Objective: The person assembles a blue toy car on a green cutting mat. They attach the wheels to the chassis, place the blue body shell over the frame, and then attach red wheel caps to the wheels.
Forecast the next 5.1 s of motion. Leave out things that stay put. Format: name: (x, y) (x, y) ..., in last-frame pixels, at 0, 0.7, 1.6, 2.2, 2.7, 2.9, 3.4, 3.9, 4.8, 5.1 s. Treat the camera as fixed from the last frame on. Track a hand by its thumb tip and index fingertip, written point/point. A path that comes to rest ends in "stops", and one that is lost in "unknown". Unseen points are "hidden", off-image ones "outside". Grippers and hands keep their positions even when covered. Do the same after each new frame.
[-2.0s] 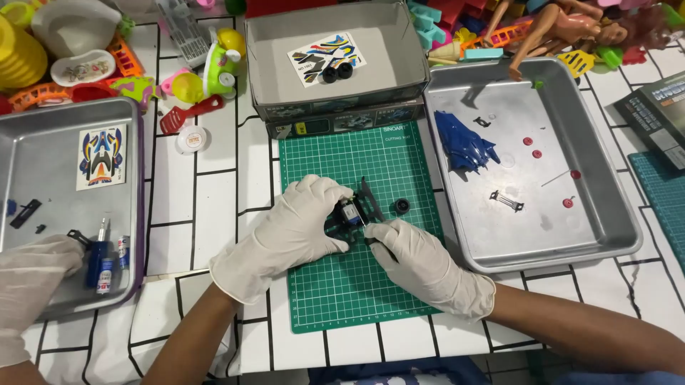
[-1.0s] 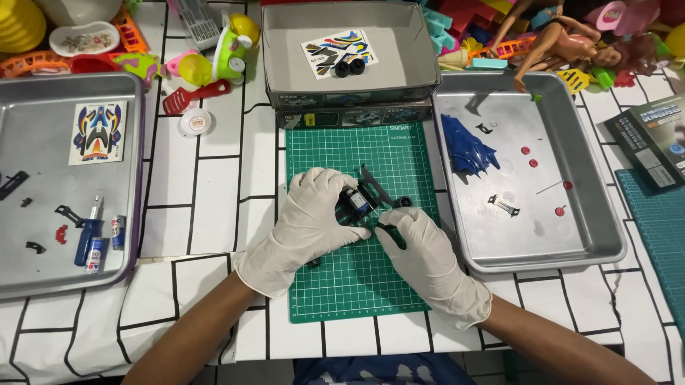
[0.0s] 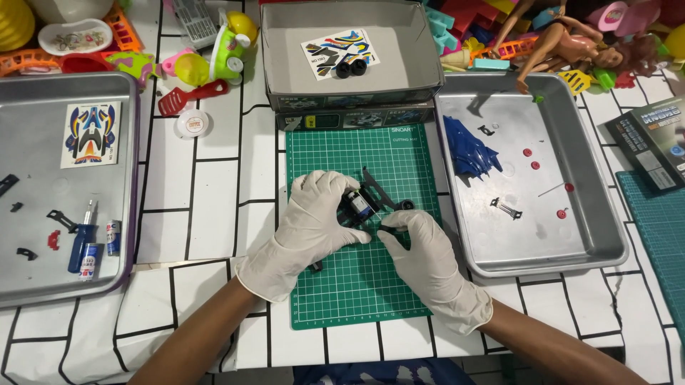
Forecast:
black toy car chassis: (352, 210) (359, 213) (353, 211) (349, 210) (350, 211) (354, 218) (357, 227) stops
black wheel with axle: (387, 229) (384, 223) (370, 247) (358, 254) stops
black toy wheel: (358, 67) (358, 67) (358, 67) (354, 66) (390, 38) (401, 149) (378, 192) (376, 195) stops
left hand: (371, 245)/(353, 193) (375, 246)/(361, 196) (368, 246)/(354, 182) (366, 243)/(331, 189) (362, 241)/(341, 176) (355, 248)/(350, 185) (367, 250)/(359, 188) stops
right hand: (381, 234)/(389, 221) (387, 230)/(390, 222) (435, 171)/(442, 152) (353, 71)/(343, 64) (381, 48)/(374, 34) (394, 159)/(389, 143) (376, 204)/(371, 187) (368, 205)/(366, 186) (374, 205)/(369, 189) (380, 205)/(372, 194)

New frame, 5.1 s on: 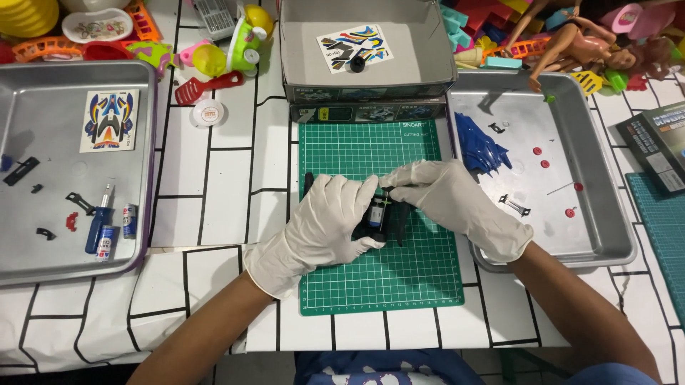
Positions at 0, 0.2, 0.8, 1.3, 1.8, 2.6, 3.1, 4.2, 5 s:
black toy car chassis: (370, 216) (372, 218) (366, 205) (350, 200) (349, 200) (353, 212) stops
black wheel with axle: (378, 237) (378, 237) (381, 234) (373, 223) (374, 222) stops
thin metal axle rod: (560, 189) (560, 189) (560, 189) (560, 189) (560, 189) (560, 189) (560, 189) (556, 188) (548, 157)
left hand: (377, 240)/(376, 176) (373, 240)/(378, 177) (379, 248)/(359, 160) (340, 211)/(327, 179) (339, 209)/(327, 178) (345, 222)/(328, 165) (338, 234)/(321, 177) (403, 235)/(403, 189) (422, 215)/(420, 205)
right hand: (394, 194)/(386, 182) (396, 198)/(388, 184) (368, 244)/(364, 178) (365, 237)/(369, 181) (366, 238)/(367, 187) (376, 225)/(380, 163) (424, 213)/(422, 195) (575, 187)/(551, 187) (550, 163)/(546, 157)

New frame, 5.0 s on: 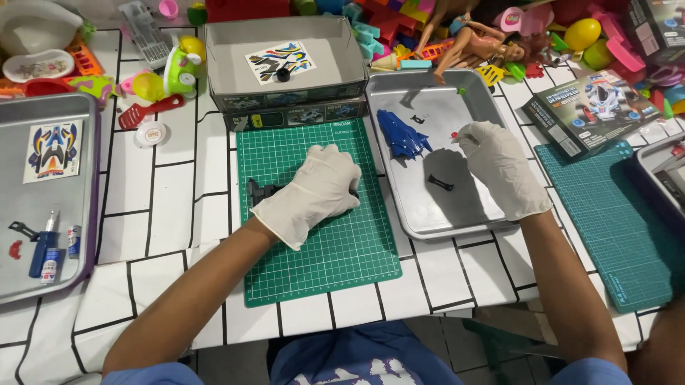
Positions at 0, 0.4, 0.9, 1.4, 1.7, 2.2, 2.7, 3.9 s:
black toy car chassis: (273, 192) (273, 192) (273, 192) (273, 192) (273, 192) (273, 192) (273, 192) (297, 197)
black toy wheel: (345, 181) (343, 176) (273, 164) (271, 165) (270, 167) (270, 172) (248, 155) (332, 125)
thin metal axle rod: (459, 138) (447, 130) (308, 172) (285, 172) (287, 177) (283, 173) (275, 169) hidden
left hand: (355, 202)/(352, 192) (349, 187)/(349, 169) (280, 167)/(282, 154) (279, 169)/(279, 154) (283, 172)/(278, 156) (271, 176)/(265, 159) (251, 166)/(244, 146) (276, 208)/(248, 171)
right hand: (461, 143)/(458, 139) (450, 148)/(440, 130) (320, 173)/(311, 178) (297, 192)/(292, 174) (302, 200)/(293, 174) (291, 181)/(280, 191) (285, 194)/(283, 176) (335, 134)/(324, 120)

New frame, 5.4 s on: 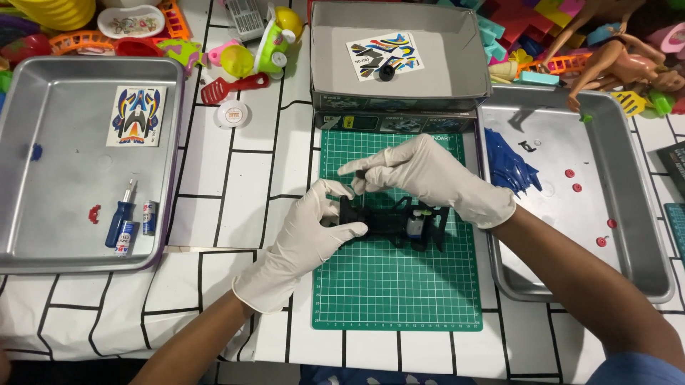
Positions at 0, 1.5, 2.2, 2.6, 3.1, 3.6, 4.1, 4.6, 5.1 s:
black toy car chassis: (387, 222) (397, 220) (395, 225) (397, 223) (401, 225) (377, 202) (365, 192) (363, 207) (363, 207)
black wheel with axle: (418, 244) (442, 231) (429, 249) (438, 244) (446, 234) (390, 245) (363, 234) (364, 254) (371, 255)
black toy wheel: hidden hidden hidden hidden hidden (406, 212) (396, 205) (387, 222) (388, 219)
black toy wheel: (362, 173) (362, 184) (364, 185) (364, 183) (361, 195) (375, 162) (372, 153) (372, 162) (368, 163)
left hand: (365, 229)/(348, 199) (369, 193)/(368, 200) (362, 206)/(365, 199) (381, 223)/(376, 203) (367, 222)/(369, 216) (358, 197)/(350, 163) (358, 195)/(360, 183) (371, 202)/(368, 177) (376, 211)/(360, 154)
right hand: (367, 177)/(349, 162) (368, 189)/(364, 191) (367, 188)/(365, 191) (368, 185)/(366, 191) (361, 198)/(358, 202) (373, 156)/(375, 164) (377, 157)/(380, 155) (369, 159)/(369, 162) (365, 163)/(361, 167)

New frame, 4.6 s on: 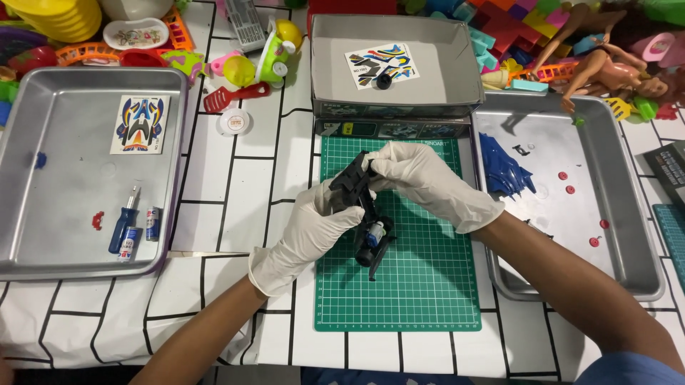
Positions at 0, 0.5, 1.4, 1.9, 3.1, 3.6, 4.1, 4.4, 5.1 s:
black toy car chassis: (363, 211) (363, 211) (366, 211) (361, 209) (378, 218) (384, 224) (383, 226) (383, 226) (378, 223)
black wheel with axle: (364, 258) (370, 258) (375, 257) (376, 253) (390, 252) (395, 257) (398, 263) (398, 263) (392, 253)
black toy wheel: (386, 225) (387, 222) (389, 224) (387, 215) (414, 221) (420, 224) (421, 229) (421, 229) hidden
black toy wheel: (371, 167) (367, 168) (366, 170) (354, 172) (371, 188) (377, 194) (375, 195) (375, 195) (376, 188)
black toy wheel: (383, 81) (383, 81) (383, 81) (383, 81) hidden hidden hidden hidden (319, 230)
left hand: (371, 206)/(367, 181) (376, 214)/(360, 159) (377, 211)/(355, 166) (367, 216)/(356, 170) (363, 210)/(348, 181) (355, 211)/(345, 179) (447, 287)/(442, 303) (435, 281)/(432, 299) (332, 241)/(332, 221)
right hand: (368, 164)/(368, 167) (365, 168)/(361, 172) (360, 173)/(366, 181) (379, 140)/(376, 148) (424, 171)/(409, 156) (435, 294)/(450, 306) (426, 218)/(425, 198) (429, 213)/(426, 196) (369, 195)/(371, 178)

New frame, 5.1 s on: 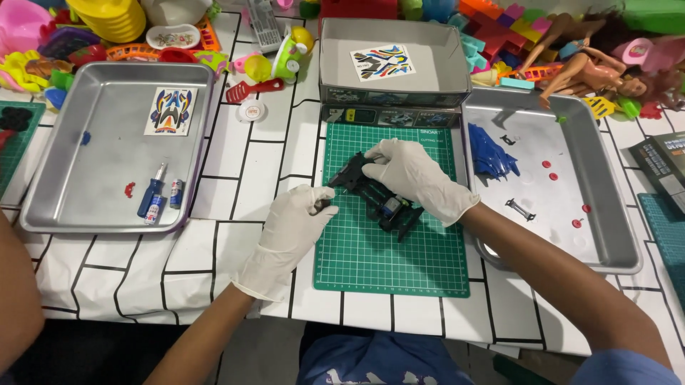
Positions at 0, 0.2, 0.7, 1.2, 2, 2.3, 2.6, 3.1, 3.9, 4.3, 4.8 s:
black toy wheel: (321, 203) (323, 201) (332, 198) (336, 196) (337, 195) (337, 196) (338, 194) (334, 189) (327, 180) (340, 186) (338, 188)
left hand: (332, 210)/(332, 192) (327, 209)/(330, 190) (341, 208)/(335, 184) (342, 202)/(342, 185) (341, 203)/(344, 184) (342, 202)/(341, 184) (336, 202)/(342, 194) (335, 194)/(336, 188) (341, 175)/(332, 172) (337, 184)/(341, 175) (334, 187)/(338, 177)
right hand: (366, 170)/(368, 157) (364, 171)/(365, 161) (361, 164)/(368, 163) (366, 164)/(370, 168) (367, 165)/(375, 169) (369, 164)/(375, 169) (369, 165)/(373, 170) (369, 169)/(373, 172) (361, 160)/(368, 157) stops

